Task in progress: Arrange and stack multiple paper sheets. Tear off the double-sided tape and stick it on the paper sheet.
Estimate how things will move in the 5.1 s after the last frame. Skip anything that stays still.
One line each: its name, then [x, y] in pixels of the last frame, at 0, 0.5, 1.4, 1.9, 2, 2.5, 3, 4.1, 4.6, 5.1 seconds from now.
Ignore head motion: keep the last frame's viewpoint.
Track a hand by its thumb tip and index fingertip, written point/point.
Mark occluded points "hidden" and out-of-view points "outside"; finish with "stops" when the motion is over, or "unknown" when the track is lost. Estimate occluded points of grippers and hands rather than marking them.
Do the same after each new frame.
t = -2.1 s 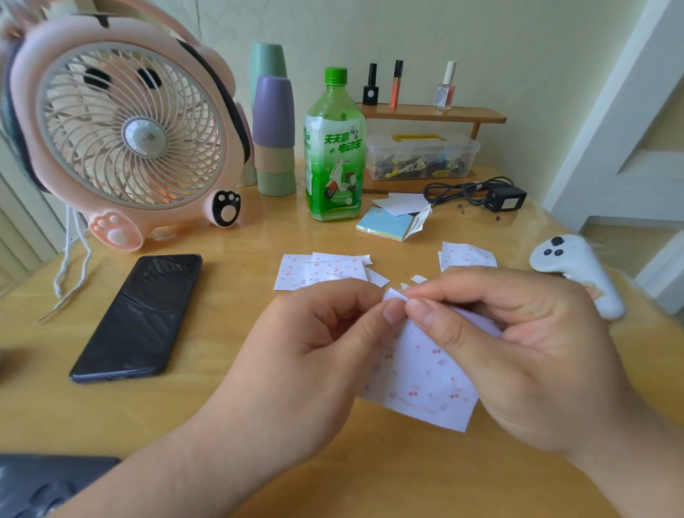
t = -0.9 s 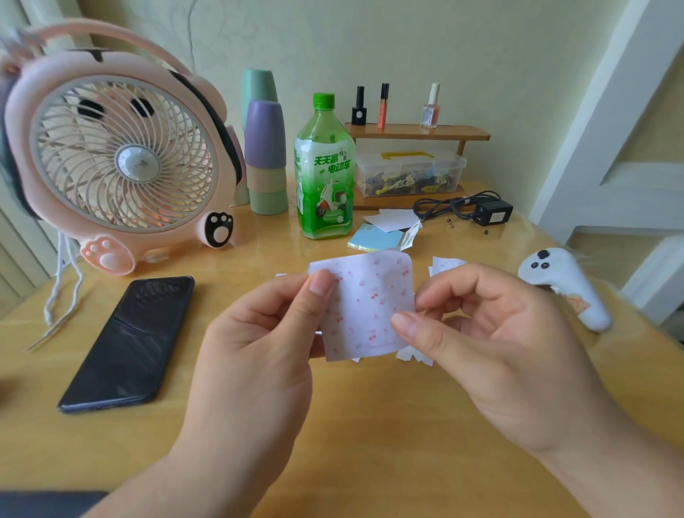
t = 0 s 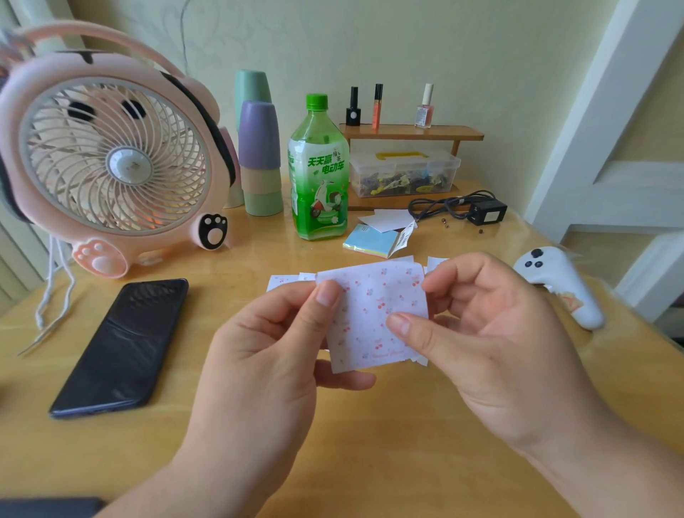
cherry-patterned paper sheets stuck together: [374, 316] [366, 349] [396, 399] [373, 396] [380, 395] [398, 355] [452, 284] [461, 290] stops
cherry-patterned paper sheet with white back: hidden [335, 316] [335, 316] [335, 316] hidden hidden hidden [341, 323] [340, 325] [405, 343]
left hand: [335, 293]/[360, 307] [374, 331]/[376, 339] [406, 393]/[392, 390] [376, 331]/[379, 339] [390, 328]/[383, 339] [365, 306]/[378, 319] [403, 297]/[366, 278] [348, 330]/[319, 283] [327, 311]/[322, 272] [387, 347]/[402, 350]
right hand: [390, 327]/[418, 290] [379, 350]/[407, 312] [395, 313]/[424, 358] [383, 335]/[404, 361] [391, 325]/[408, 356] [408, 304]/[407, 314] [431, 293]/[454, 270] [440, 309]/[442, 305] [386, 337]/[379, 310] [403, 317]/[395, 319]

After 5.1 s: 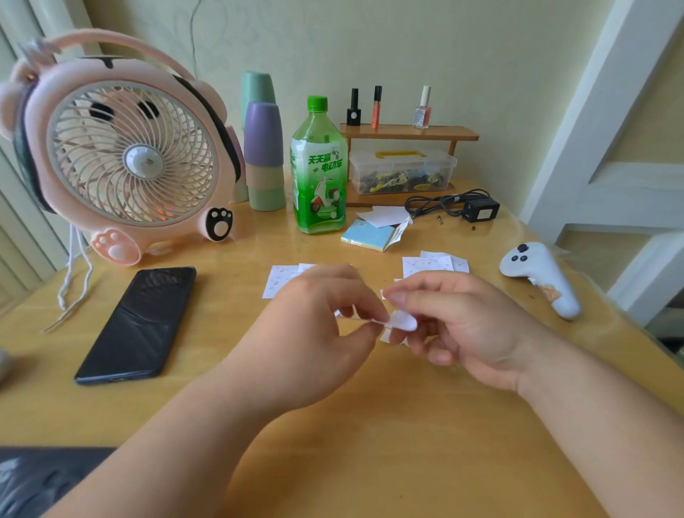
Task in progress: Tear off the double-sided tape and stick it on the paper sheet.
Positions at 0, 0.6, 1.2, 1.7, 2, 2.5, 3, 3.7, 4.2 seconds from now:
cherry-patterned paper sheet with white back: [387, 319] [385, 368] [396, 402] [361, 410] stops
white double-sided tape roll: hidden hidden hidden [506, 336] [490, 340] [396, 324] [395, 326] [390, 323] [394, 335]
left hand: [373, 325]/[385, 327] [386, 320]/[383, 329] [351, 360]/[365, 360] [348, 342]/[368, 355] [355, 317]/[365, 325] [397, 297]/[396, 281] [381, 282]/[379, 275] [381, 279]/[386, 263] [379, 280]/[378, 274]
right hand: [388, 300]/[383, 303] [391, 333]/[389, 330] [405, 370]/[417, 357] [461, 325]/[469, 308] [489, 351]/[461, 337] [386, 317]/[372, 288] [375, 297]/[370, 286] [381, 287]/[372, 299] [370, 290]/[376, 314]

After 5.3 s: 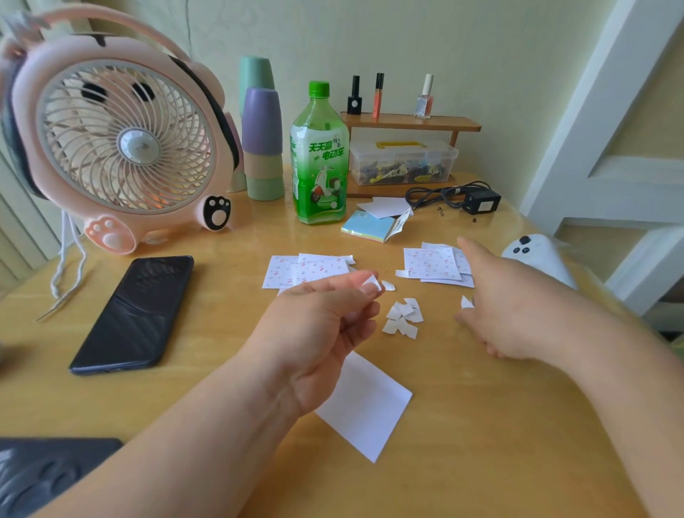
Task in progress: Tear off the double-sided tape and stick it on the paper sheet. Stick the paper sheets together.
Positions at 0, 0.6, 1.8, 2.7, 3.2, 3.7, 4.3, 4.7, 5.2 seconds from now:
cherry-patterned paper sheet with white back: [362, 404] [362, 404] [362, 404] [362, 404] [362, 404] [362, 404] [362, 404] [362, 404] [384, 402]
white double-sided tape roll: [476, 312] hidden hidden hidden hidden hidden [495, 345] stops
small piece of double-sided tape with white backing: [371, 285] [394, 265] hidden hidden hidden [410, 273] [411, 291] [406, 295] hidden
left hand: [379, 292]/[381, 281] [384, 322]/[398, 261] [386, 348]/[424, 274] [387, 348]/[427, 272] [388, 344]/[426, 268] [384, 340]/[419, 276] [356, 287]/[368, 259] [366, 313]/[388, 289] [369, 358]/[393, 317]
right hand: [454, 302]/[461, 253] [406, 272]/[416, 297] [416, 276]/[396, 291] [419, 273]/[395, 289] [413, 276]/[395, 285] [411, 280]/[402, 293] [427, 289]/[430, 309] [407, 297]/[414, 309] [383, 291]/[408, 306]

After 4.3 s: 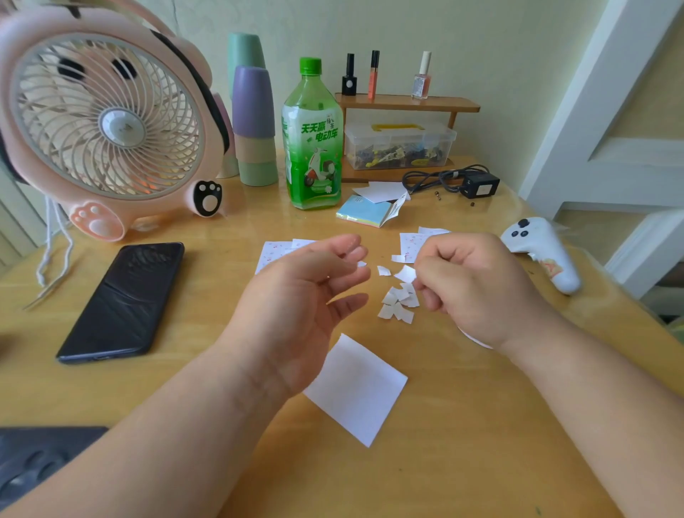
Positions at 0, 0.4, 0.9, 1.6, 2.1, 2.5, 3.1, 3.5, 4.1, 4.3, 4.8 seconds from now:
cherry-patterned paper sheet with white back: [356, 388] [356, 388] [378, 386] [400, 304] [429, 304] [443, 303] [435, 297] [443, 284] [442, 281] [436, 279] [444, 292]
left hand: [350, 271]/[362, 242] [360, 297]/[382, 272] [364, 342]/[388, 302] [382, 273]/[368, 250] [384, 261]/[382, 237] [395, 270]/[388, 241] [382, 255]/[373, 222] [384, 262]/[372, 229] [394, 265]/[373, 230] [397, 269]/[371, 229] [388, 268]/[377, 238]
right hand: [423, 272]/[426, 293] [403, 281]/[410, 293] [378, 275]/[404, 291] [397, 303]/[379, 259] [407, 246]/[386, 260] [411, 245]/[398, 238] [402, 254]/[396, 254] [441, 212]/[401, 231] [425, 273]/[410, 234] [412, 279]/[403, 235] [406, 290]/[398, 252]

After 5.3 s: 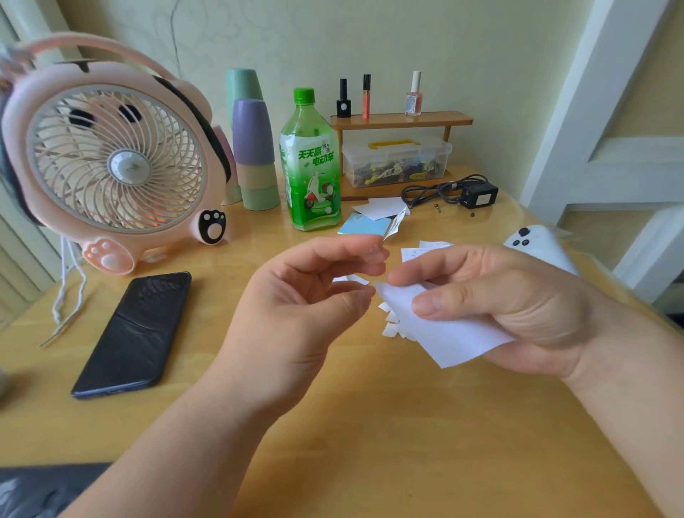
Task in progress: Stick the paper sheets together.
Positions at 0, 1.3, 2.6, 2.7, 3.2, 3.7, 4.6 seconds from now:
cherry-patterned paper sheet with white back: [449, 323] [440, 324] [403, 278] [402, 286] [420, 275] [409, 314] [399, 328]
left hand: [369, 299]/[384, 248] [386, 299]/[405, 283] [366, 286]/[378, 280] [356, 284]/[372, 270] [334, 244]/[354, 241] [320, 240]/[340, 258] [366, 301]/[374, 298]
right hand: [423, 313]/[396, 282] [413, 319]/[362, 299] [395, 297]/[393, 299] [390, 305]/[391, 296] [395, 299]/[390, 274] [386, 303]/[376, 305] [381, 321]/[336, 302]

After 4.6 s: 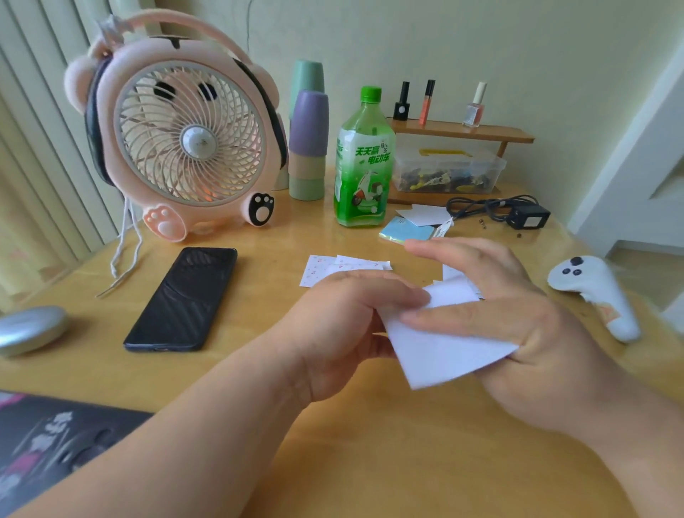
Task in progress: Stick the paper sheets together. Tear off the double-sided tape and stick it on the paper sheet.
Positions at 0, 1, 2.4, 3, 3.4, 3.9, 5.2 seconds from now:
cherry-patterned paper sheet with white back: [444, 336] [454, 358] [479, 324] [484, 325] [444, 390] [441, 394] [441, 394]
white double-sided tape roll: [543, 372] [543, 372] [543, 372] [543, 372] [538, 363] [534, 356] [443, 305]
left hand: [418, 304]/[427, 303] [451, 301]/[424, 291] [449, 323]/[451, 296] [452, 302]/[443, 284] [391, 255]/[390, 299] [415, 280]/[395, 329] [425, 276]/[427, 252]
right hand: [425, 326]/[391, 300] [429, 318]/[442, 319] [464, 294]/[444, 255] [449, 317]/[441, 292] [422, 368]/[421, 339] [507, 384]/[491, 335] [436, 332]/[441, 264]

